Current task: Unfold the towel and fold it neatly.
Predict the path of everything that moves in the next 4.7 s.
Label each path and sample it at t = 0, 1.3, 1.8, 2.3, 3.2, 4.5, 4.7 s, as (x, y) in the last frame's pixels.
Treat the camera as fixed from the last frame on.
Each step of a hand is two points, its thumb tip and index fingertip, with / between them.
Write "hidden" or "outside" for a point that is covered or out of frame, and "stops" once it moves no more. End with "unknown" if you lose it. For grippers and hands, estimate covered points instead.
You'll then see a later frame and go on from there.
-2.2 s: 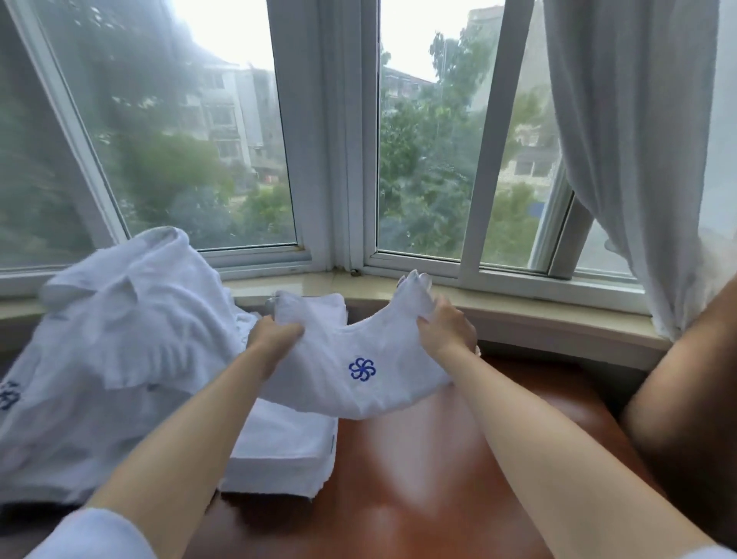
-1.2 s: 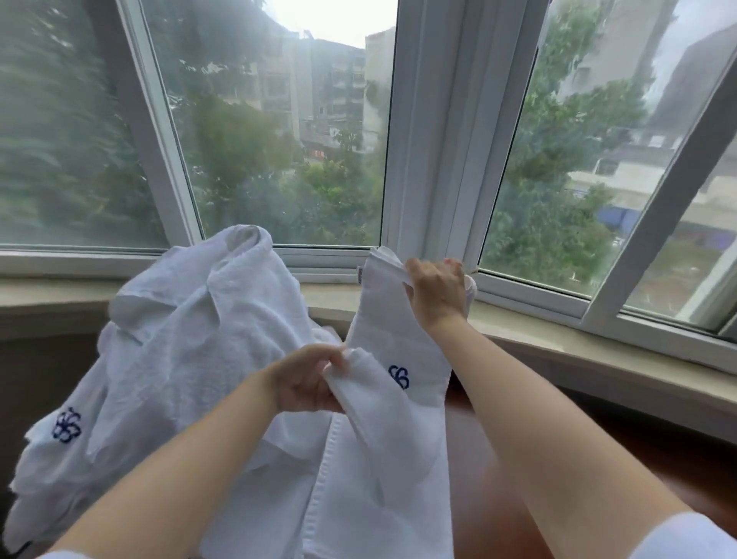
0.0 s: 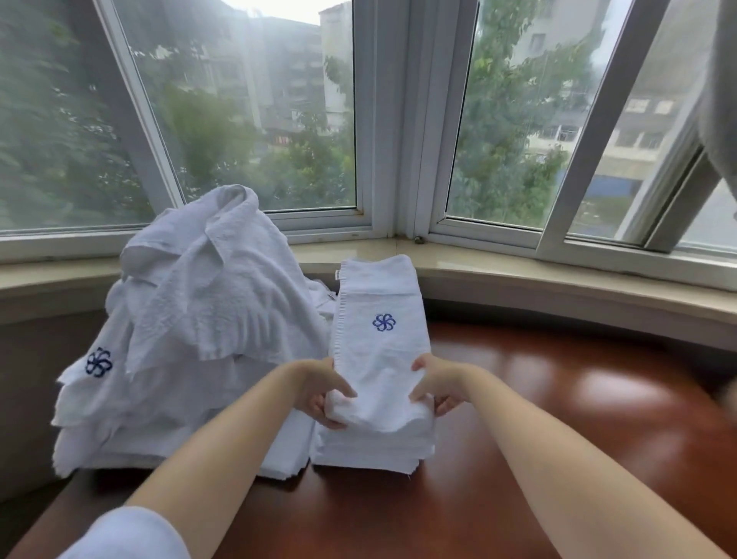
white towel with purple flower logo: (219, 277) (219, 277) (219, 277) (219, 277) (219, 277) (249, 292) (255, 289)
left hand: (352, 396)/(353, 380) (356, 280)/(353, 264) (361, 338)/(365, 320) (361, 389)/(359, 359) (351, 406)/(351, 379) (195, 311)/(199, 282) (202, 286)/(182, 252)
right hand: (413, 401)/(412, 375) (410, 285)/(415, 277) (401, 341)/(405, 322) (396, 397)/(404, 367) (397, 410)/(404, 377) (286, 316)/(289, 299) (259, 292)/(269, 279)

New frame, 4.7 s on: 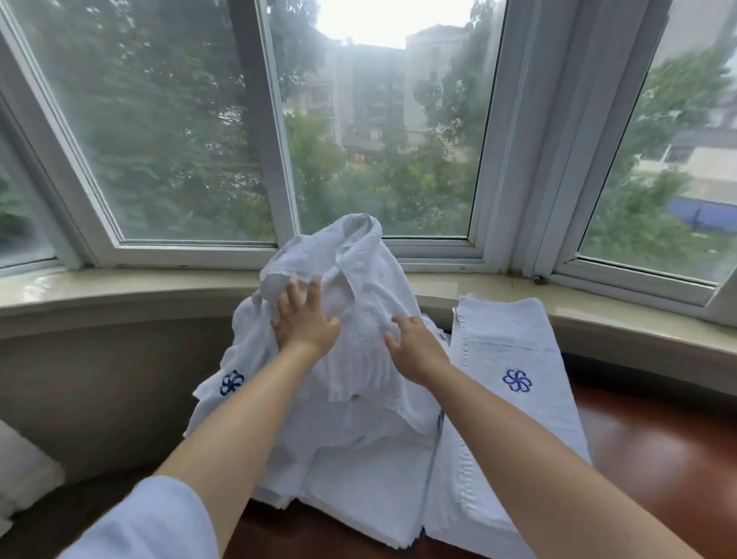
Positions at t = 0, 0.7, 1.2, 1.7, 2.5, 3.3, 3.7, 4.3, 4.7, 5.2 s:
white towel with purple flower logo: (363, 317) (374, 366) (384, 420) (451, 348) outside outside (640, 556) (636, 547) (624, 466) (667, 546)
left hand: (332, 317)/(315, 281) (323, 394)/(348, 384) (360, 399)/(367, 377) (449, 327)/(480, 333) outside outside outside (665, 557)/outside (606, 531)/(591, 513) outside/(602, 554)
right hand: (387, 331)/(393, 315) (395, 344)/(394, 331) (413, 398)/(393, 383) (549, 285)/(551, 273) outside outside outside outside outside outside

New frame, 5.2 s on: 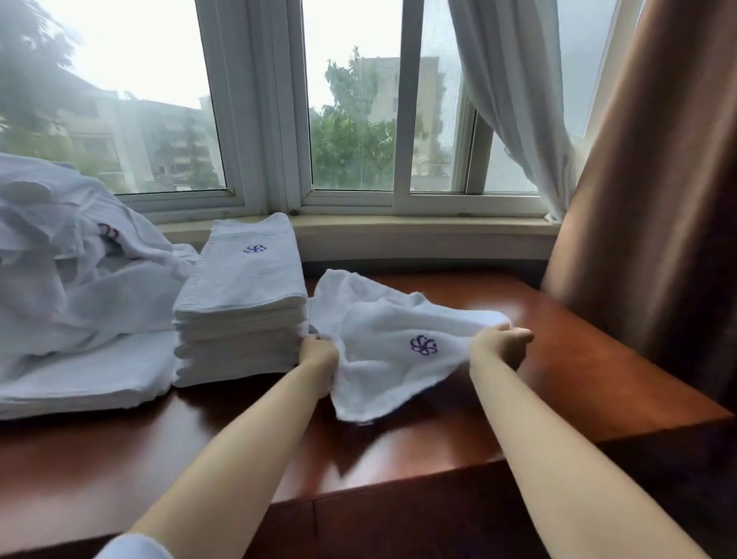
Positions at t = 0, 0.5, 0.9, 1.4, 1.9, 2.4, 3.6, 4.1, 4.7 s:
white towel with purple flower logo: (386, 340) (377, 375) (378, 390) (387, 408) (397, 396) (393, 322) (398, 402) (392, 432) (406, 255)
left hand: (328, 342)/(326, 338) (292, 405)/(297, 367) (320, 405)/(340, 382) (341, 356)/(352, 330) (368, 338)/(360, 336) (370, 339)/(373, 332) (368, 349)/(353, 339) (346, 379)/(335, 373) (355, 292)/(347, 278)
right hand: (510, 329)/(513, 335) (420, 397)/(413, 381) (411, 381)/(419, 388) (437, 354)/(441, 333) (419, 347)/(436, 344) (418, 339)/(430, 330) (422, 366)/(439, 349) (436, 392)/(448, 398) (449, 288)/(456, 268)

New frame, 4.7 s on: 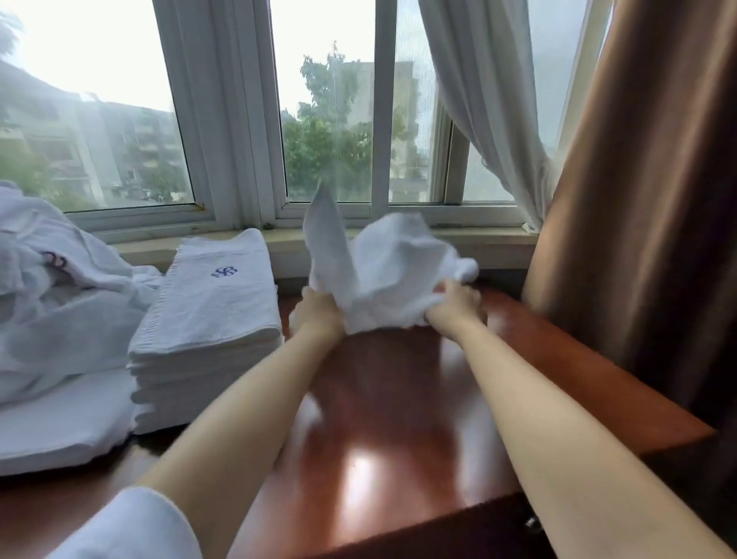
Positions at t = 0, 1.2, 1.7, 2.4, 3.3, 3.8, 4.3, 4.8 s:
white towel with purple flower logo: (386, 277) (382, 371) (391, 383) (392, 394) (400, 420) (409, 444) (408, 383) (401, 366)
left hand: (333, 317)/(325, 301) (342, 440)/(330, 412) (324, 413)/(319, 382) (342, 417)/(331, 406) (274, 346)/(282, 351) (295, 356)/(304, 372) (313, 270)/(319, 288) (329, 267)/(325, 279)
right hand: (431, 311)/(438, 289) (436, 412)/(435, 377) (428, 401)/(434, 371) (395, 414)/(427, 410) (526, 436)/(536, 399) (487, 405)/(510, 403) (510, 305)/(508, 287) (482, 299)/(482, 291)

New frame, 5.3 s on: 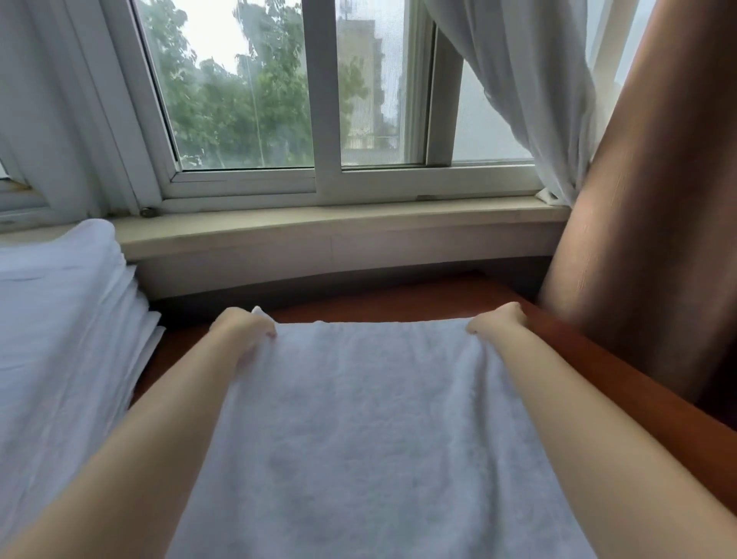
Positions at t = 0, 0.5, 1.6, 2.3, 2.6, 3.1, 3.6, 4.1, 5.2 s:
white towel with purple flower logo: (374, 438) (372, 434) (390, 518) (378, 414) (381, 435) (406, 506) (401, 513) (395, 527) (391, 557)
left hand: (270, 334)/(250, 326) (251, 278)/(242, 281) outside (212, 278)/(223, 272) (189, 339)/(202, 326) (144, 547)/(165, 507) outside outside outside
right hand: (470, 327)/(491, 319) (482, 287)/(490, 278) outside (557, 270)/(547, 262) (590, 319)/(578, 312) (667, 551)/(693, 542) (645, 548)/(659, 544) outside/(638, 542) (665, 558)/(697, 507)

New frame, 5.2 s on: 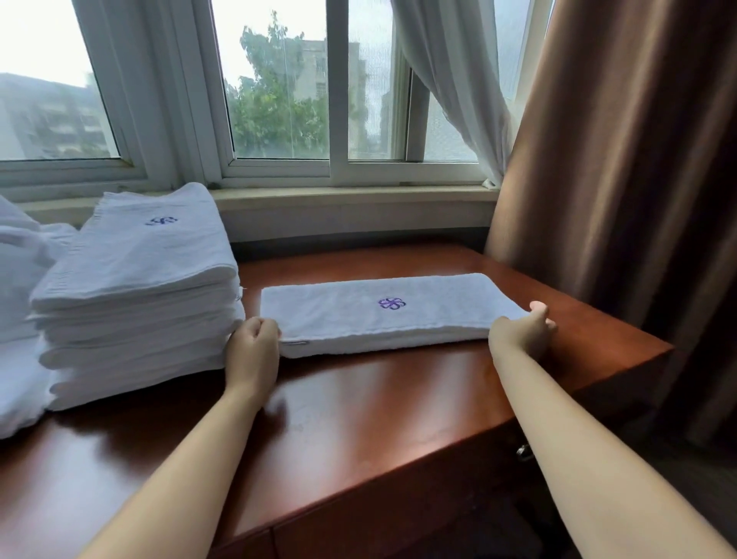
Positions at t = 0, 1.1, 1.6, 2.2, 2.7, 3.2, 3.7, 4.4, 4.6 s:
white towel with purple flower logo: (389, 310) (391, 310) (391, 310) (391, 320) (389, 318) (340, 289) (149, 229) (71, 158) (100, 156)
left hand: (274, 325)/(281, 337) (292, 324)/(282, 310) (286, 338)/(264, 318) (300, 350)/(302, 317) (297, 325)/(304, 288) (249, 237)/(277, 192) outside outside (21, 119)/outside
right hand: (513, 323)/(531, 305) (495, 311)/(494, 305) (501, 323)/(521, 316) (478, 313)/(503, 305) (469, 312)/(468, 292) (379, 226)/(358, 182) (175, 112)/(134, 47) (108, 96)/(64, 50) (123, 108)/(109, 66)

